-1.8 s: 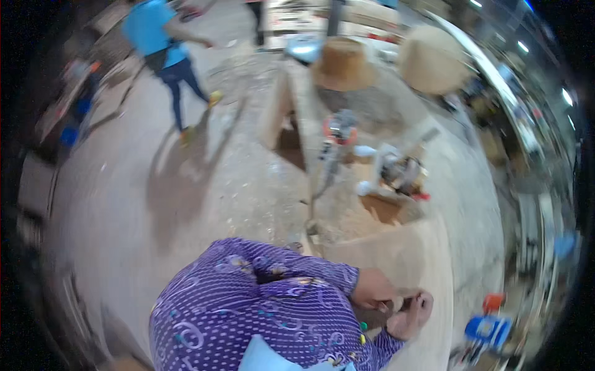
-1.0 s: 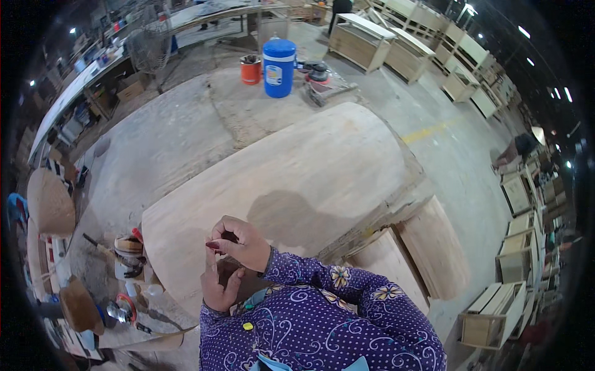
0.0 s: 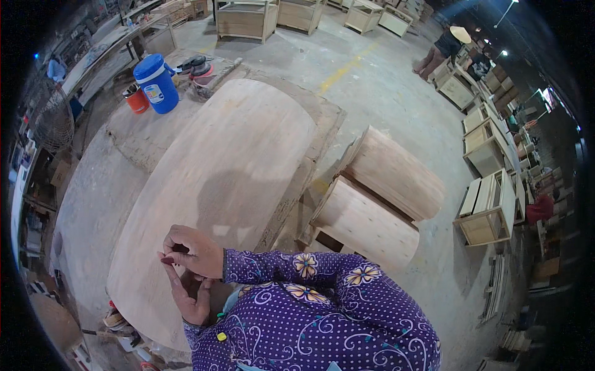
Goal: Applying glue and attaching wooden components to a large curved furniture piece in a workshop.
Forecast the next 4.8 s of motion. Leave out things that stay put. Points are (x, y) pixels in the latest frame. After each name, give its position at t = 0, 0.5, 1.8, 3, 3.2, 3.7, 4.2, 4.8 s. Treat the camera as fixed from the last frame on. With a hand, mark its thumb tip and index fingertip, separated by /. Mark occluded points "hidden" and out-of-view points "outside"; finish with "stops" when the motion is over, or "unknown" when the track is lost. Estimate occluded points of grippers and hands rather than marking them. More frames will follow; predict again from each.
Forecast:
large curved wooden panel: (212, 190) (212, 190) (212, 190) (212, 190) (212, 190) (212, 190) (221, 223) (217, 232)
left hand: (204, 281)/(165, 255) (216, 280)/(184, 256) (151, 337)/(136, 308) (173, 316)/(170, 297) (177, 315)/(179, 297) (185, 324)/(189, 299) (118, 345)/(112, 339) (138, 334)/(146, 334)
right hand: (170, 257)/(173, 251) (173, 259)/(175, 255) (135, 298)/(125, 301) (168, 287)/(162, 299) (171, 289)/(162, 299) (189, 295)/(179, 296) (263, 74)/(263, 69) (281, 80)/(278, 74)

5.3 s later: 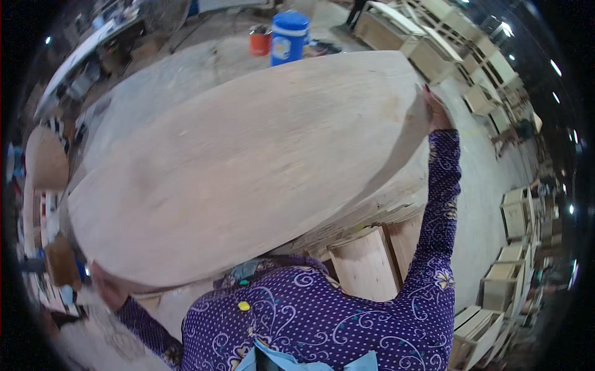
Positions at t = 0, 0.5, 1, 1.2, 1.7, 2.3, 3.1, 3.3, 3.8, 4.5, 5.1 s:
large curved wooden panel: (246, 167) (249, 111) (156, 146) (108, 203) (226, 101) (229, 90) (232, 110) (223, 113) (221, 107) (83, 269) (193, 197)
left hand: (93, 270)/(91, 254) (69, 245)/(62, 230) (81, 229)/(69, 223) (79, 235)/(72, 226) (62, 255)/(63, 231) (97, 290)/(96, 276) (61, 210)/(63, 199) (50, 199)/(53, 192) (50, 200)/(54, 192) (61, 249)/(64, 220) (96, 228)/(89, 221)
right hand: (424, 89)/(416, 85) (446, 76)/(439, 65) (446, 79)/(442, 68) (446, 81)/(451, 66) (422, 36)/(421, 30) (409, 24)/(403, 27) (416, 46)/(406, 43) (408, 42)/(398, 40) (408, 44)/(400, 41) (424, 71)/(413, 57) (392, 111)/(392, 104)

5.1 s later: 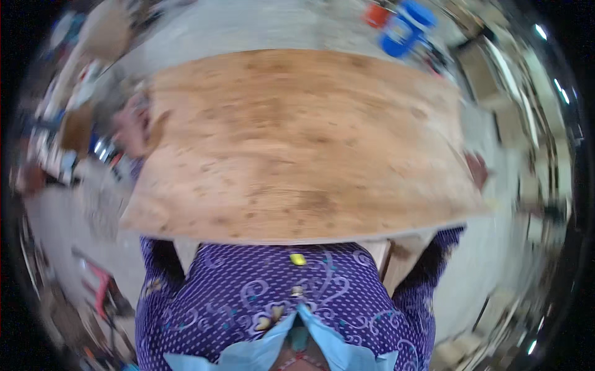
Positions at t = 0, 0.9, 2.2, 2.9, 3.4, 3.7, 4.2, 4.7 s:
large curved wooden panel: (302, 144) (333, 145) (308, 141) (360, 175) (402, 137) (396, 142) (365, 170) (378, 179)
left hand: (148, 112)/(142, 101) (127, 109)/(138, 99) (153, 118)/(149, 113) (289, 77)/(284, 70) (398, 99)/(393, 90) (397, 95)/(393, 92) (409, 124)/(408, 118) (415, 135)/(420, 135)
right hand: (465, 162)/(467, 156) (511, 218)/(503, 200) (357, 236)/(359, 196) (332, 237)/(329, 219) (302, 183)/(307, 178) (285, 198)/(290, 183) (315, 253)/(310, 232) (309, 268)/(306, 247)

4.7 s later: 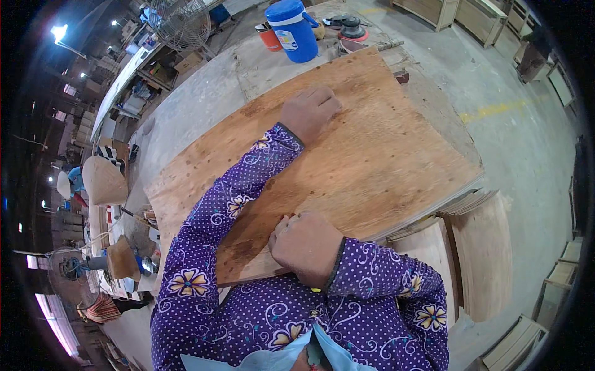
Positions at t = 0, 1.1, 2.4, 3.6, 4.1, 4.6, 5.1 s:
large curved wooden panel: (311, 167) (317, 162) (319, 164) (324, 165) (312, 169) stops
left hand: (333, 112)/(336, 109) (320, 115)/(342, 104) (332, 131)/(340, 106) (328, 135)/(334, 105) (333, 142)/(340, 111) (334, 139)/(338, 107) unknown
right hand: (300, 258)/(290, 243) (294, 259)/(287, 248) (296, 260)/(289, 247) (294, 263)/(289, 254) (287, 258)/(283, 241) (286, 263)/(281, 247) (283, 263)/(280, 250)

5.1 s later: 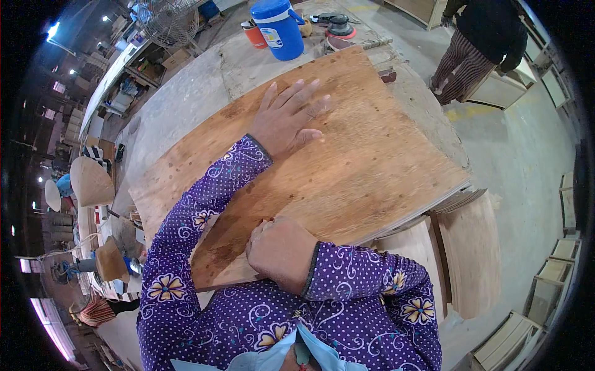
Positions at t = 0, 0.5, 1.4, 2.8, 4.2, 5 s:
large curved wooden panel: (297, 167) (271, 174) (265, 165) (396, 133) (401, 130) (374, 139)
small white glue bottle: hidden hidden (178, 232) (366, 72) (391, 70) (290, 59)
right hand: (269, 265)/(265, 252) (287, 256)/(270, 239) (380, 220)/(373, 183) (397, 221)/(383, 204) (387, 219)/(378, 198) (403, 222)/(383, 197)

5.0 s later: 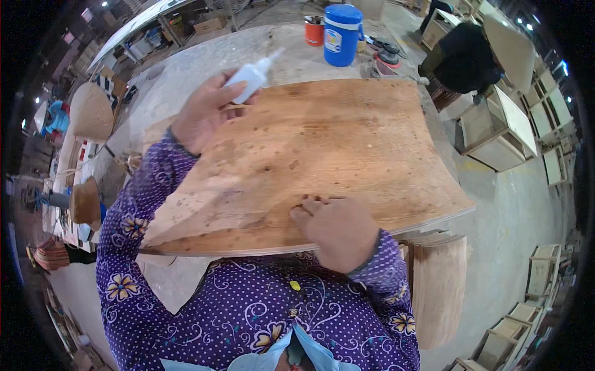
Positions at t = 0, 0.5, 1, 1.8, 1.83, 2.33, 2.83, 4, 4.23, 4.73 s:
large curved wooden panel: (307, 162) (303, 170) (354, 159) (341, 162) (343, 162) (352, 160) (362, 159) (407, 163) stops
small white glue bottle: (248, 81) (110, 175) (197, 195) (201, 198) (201, 198) hidden hidden hidden hidden hidden
left hand: (235, 82)/(246, 72) (120, 186)/(113, 168) (203, 199)/(191, 194) (193, 206)/(191, 208) (192, 205)/(192, 208) (168, 192)/(171, 185) (164, 193)/(167, 182) (274, 214)/(327, 197) (293, 227)/(328, 205) (306, 247)/(329, 215)
right hand: (319, 240)/(305, 214) (389, 230)/(388, 196) (442, 214)/(439, 185) (430, 210)/(427, 189) (428, 212)/(425, 189) (412, 220)/(397, 194) (410, 219)/(397, 197) (345, 208)/(349, 201) (343, 210)/(350, 203) (343, 221)/(350, 214)

